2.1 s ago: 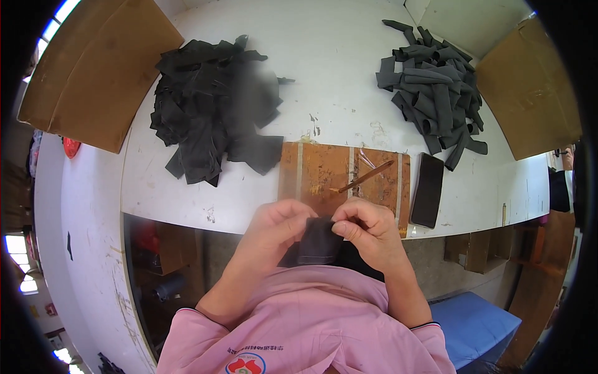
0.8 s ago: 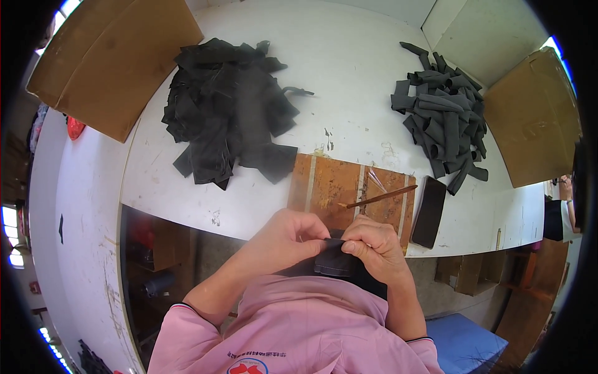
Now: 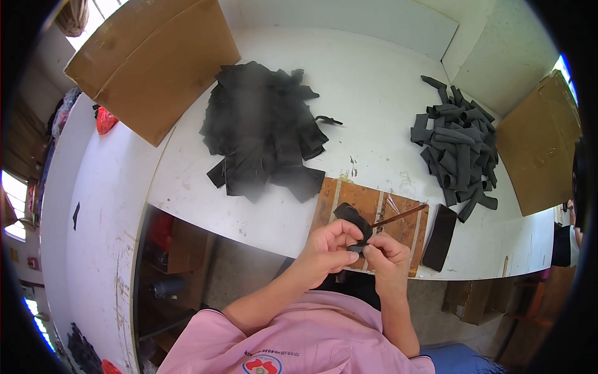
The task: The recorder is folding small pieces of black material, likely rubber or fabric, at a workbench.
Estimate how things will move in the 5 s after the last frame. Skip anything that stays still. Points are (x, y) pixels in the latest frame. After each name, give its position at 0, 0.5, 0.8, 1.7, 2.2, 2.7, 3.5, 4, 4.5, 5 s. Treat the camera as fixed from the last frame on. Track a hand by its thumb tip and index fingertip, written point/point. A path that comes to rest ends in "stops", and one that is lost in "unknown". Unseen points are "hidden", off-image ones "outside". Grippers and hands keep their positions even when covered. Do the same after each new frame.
black fabric sleeve: (354, 227) (366, 249) (372, 248) (388, 215) (397, 219) (390, 209) (386, 207) (385, 206) (413, 213) hidden
left hand: (355, 254)/(360, 238) (356, 259)/(365, 238) (372, 259)/(378, 236) (385, 206)/(391, 187) (398, 213)/(398, 207) (391, 211)/(389, 199) (388, 197)/(397, 195) (365, 174)/(366, 175) (402, 205)/(400, 200) (301, 196)/(300, 187)
right hand: (367, 247)/(368, 245) (372, 244)/(370, 248) (384, 247)/(386, 250) (392, 206)/(387, 215) (376, 233)/(396, 212) (380, 226)/(392, 225) (379, 225)/(391, 228) (377, 225)/(387, 227) (398, 220)/(397, 224) (448, 202)/(428, 209)

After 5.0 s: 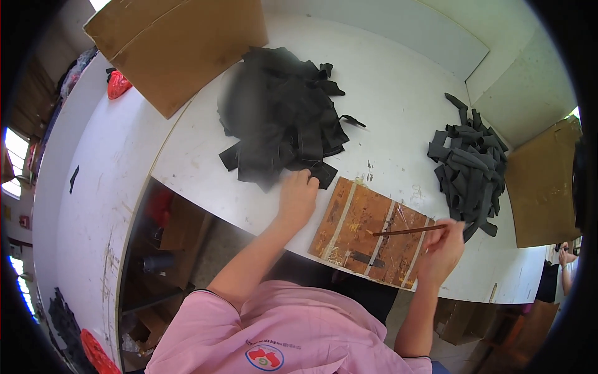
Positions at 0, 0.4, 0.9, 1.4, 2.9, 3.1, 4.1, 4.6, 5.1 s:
black fabric sleeve: (319, 173) (364, 248) (350, 272) (358, 228) (428, 251) (450, 264) (418, 221) (420, 224) (419, 228)
left hand: (312, 191)/(313, 181) (343, 236)/(342, 236) (341, 235)/(346, 238) (342, 252)/(340, 247) (407, 239)/(413, 229) (439, 231)/(455, 221) (410, 217)/(411, 210) (426, 240)/(423, 235) (419, 239)/(419, 231)
right hand: (458, 222)/(438, 225) (356, 250)/(374, 226) (354, 267)/(357, 265) (344, 261)/(360, 247) (426, 245)/(425, 248) (456, 230)/(447, 241) (396, 232)/(408, 228) (401, 234)/(401, 224) (397, 233)/(395, 237)

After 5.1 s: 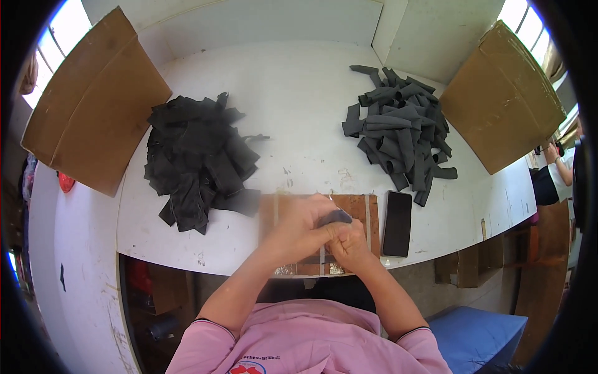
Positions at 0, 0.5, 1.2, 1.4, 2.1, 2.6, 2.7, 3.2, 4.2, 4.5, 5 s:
black fabric sleeve: (335, 218) (308, 212) (310, 218) (309, 221) (319, 218) (337, 218) (426, 143) hidden hidden hidden hidden
black fabric sleeve: hidden hidden hidden hidden hidden hidden hidden hidden (254, 239) (238, 229) (269, 235)
black fabric sleeve: (242, 201) (242, 201) (242, 201) (242, 201) (242, 201) (242, 201) (242, 201) (248, 203) (257, 194) (287, 175) (286, 173)
black fabric sleeve: hidden hidden hidden hidden hidden hidden hidden hidden hidden (234, 204) (238, 220)
left hand: (344, 227)/(343, 219) (277, 201)/(291, 197) (297, 208)/(299, 193) (312, 221)/(311, 213) (326, 218)/(317, 216) (313, 219)/(312, 211) (282, 216)/(274, 203) (247, 212)/(244, 207) (245, 218)/(243, 216) (225, 222)/(225, 221) (257, 237)/(258, 235)
right hand: (325, 228)/(327, 232) (320, 230)/(330, 228) (322, 234)/(328, 225) (321, 232)/(328, 228) (325, 232)/(330, 229) (338, 227)/(346, 224) (393, 166)/(372, 169) (332, 245)/(328, 237) (253, 219)/(252, 220) (269, 191)/(268, 200) (260, 246)/(267, 234)

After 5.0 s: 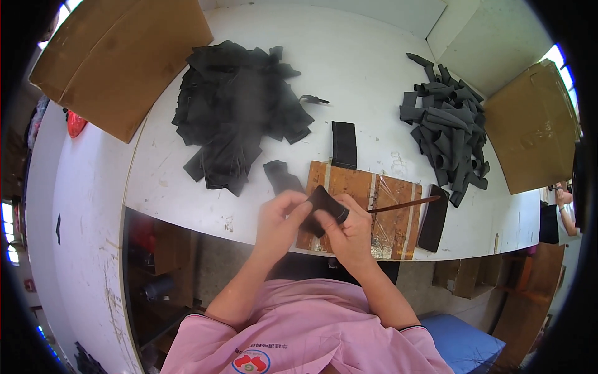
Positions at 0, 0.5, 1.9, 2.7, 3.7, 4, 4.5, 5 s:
black fabric sleeve: (324, 208) (344, 226) (365, 213) (389, 236) (401, 196) (395, 199) (403, 202) (393, 203)
left hand: (309, 208)/(310, 205) (327, 226)/(328, 226) (335, 229)/(337, 214) (375, 229)/(385, 217) (389, 190)/(391, 184) (399, 203)/(394, 189) (414, 204)/(415, 193) (387, 181)/(382, 182)
right hand: (314, 219)/(323, 206) (348, 232)/(351, 223) (354, 231)/(353, 238) (407, 226)/(409, 226) (397, 212)/(410, 196) (378, 214)/(391, 212) (382, 214)/(381, 206) (382, 217)/(393, 221)

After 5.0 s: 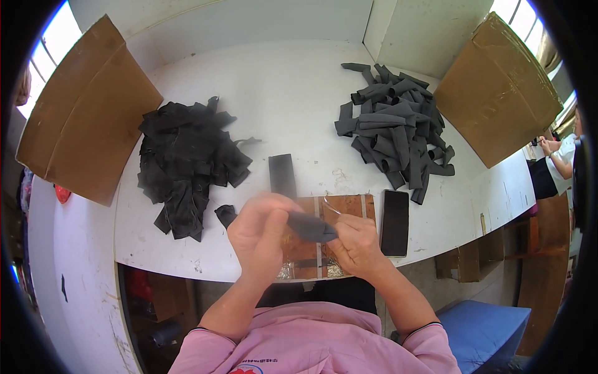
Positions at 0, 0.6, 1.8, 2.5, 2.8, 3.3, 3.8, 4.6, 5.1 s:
black fabric sleeve: (310, 227) (389, 116) hidden hidden hidden hidden hidden hidden hidden
black fabric sleeve: (281, 175) (284, 177) (311, 261) (312, 240) (317, 274) (317, 253) (321, 219) (320, 224) (335, 219)
left hand: (285, 211)/(289, 211) (275, 174)/(268, 178) (296, 265)/(298, 264) (302, 257)/(301, 248) (304, 285)/(313, 258) (315, 251)/(314, 243) (299, 212)/(315, 205) (304, 227)/(307, 213) (342, 234)/(341, 226)
right hand: (319, 239)/(334, 240) (354, 217)/(349, 225) (324, 261)/(327, 252) (315, 263)/(315, 262) (322, 250)/(319, 256) (327, 248)/(333, 248) (327, 212)/(326, 225) (316, 238)/(328, 232) (319, 236)/(317, 223)

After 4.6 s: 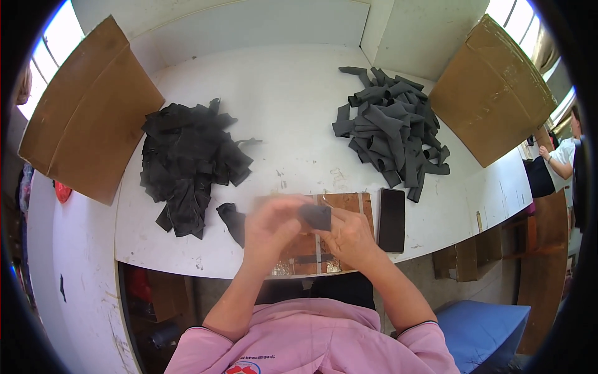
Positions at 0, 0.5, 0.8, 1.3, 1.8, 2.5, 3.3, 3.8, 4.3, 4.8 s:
black fabric sleeve: (315, 217) (330, 213) (311, 212) (308, 216) hidden hidden hidden hidden hidden hidden
black fabric sleeve: (233, 223) (233, 223) (233, 223) (233, 223) (238, 222) (259, 213) (301, 248) (305, 250) (302, 262) (290, 246)
left hand: (300, 218)/(303, 205) (336, 225)/(335, 218) (286, 202)/(300, 199) (283, 210)/(288, 205) (231, 223)/(224, 221) (236, 210)/(229, 206) (277, 270)/(276, 265) (276, 254)/(283, 257) (288, 255)/(288, 259) (287, 258)/(287, 258)
right hand: (312, 232)/(323, 226) (315, 230)/(313, 218) (313, 227)/(322, 223) (314, 233)/(323, 231) (341, 229)/(336, 234) (289, 270)/(292, 275) (298, 253)/(295, 247) (303, 254)/(314, 254) (317, 267)/(313, 259) (296, 263)/(300, 259)

